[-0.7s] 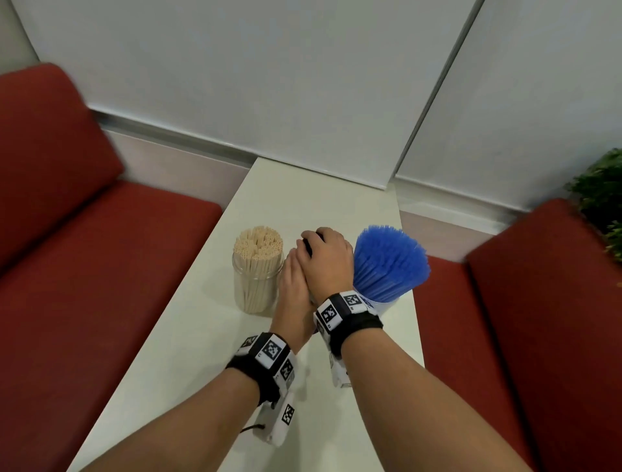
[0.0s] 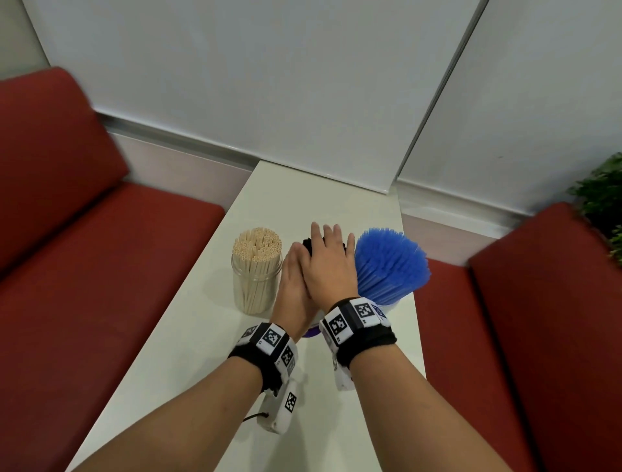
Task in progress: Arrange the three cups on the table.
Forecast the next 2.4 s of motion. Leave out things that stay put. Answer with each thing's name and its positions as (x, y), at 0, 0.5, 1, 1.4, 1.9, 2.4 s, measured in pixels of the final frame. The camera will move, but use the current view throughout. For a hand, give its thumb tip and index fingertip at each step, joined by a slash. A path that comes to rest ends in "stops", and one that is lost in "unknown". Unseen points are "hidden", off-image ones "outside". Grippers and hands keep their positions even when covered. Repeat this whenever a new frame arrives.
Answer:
left hand: (325, 269)/(308, 249) (261, 282)/(219, 252) (264, 257)/(250, 242) (270, 262)/(265, 247) (267, 267)/(247, 240) (260, 253)/(254, 240)
right hand: (300, 242)/(315, 221) (217, 252)/(239, 209) (232, 233)/(237, 233) (232, 228)/(249, 209) (233, 235)/(259, 217) (233, 248)/(248, 222)

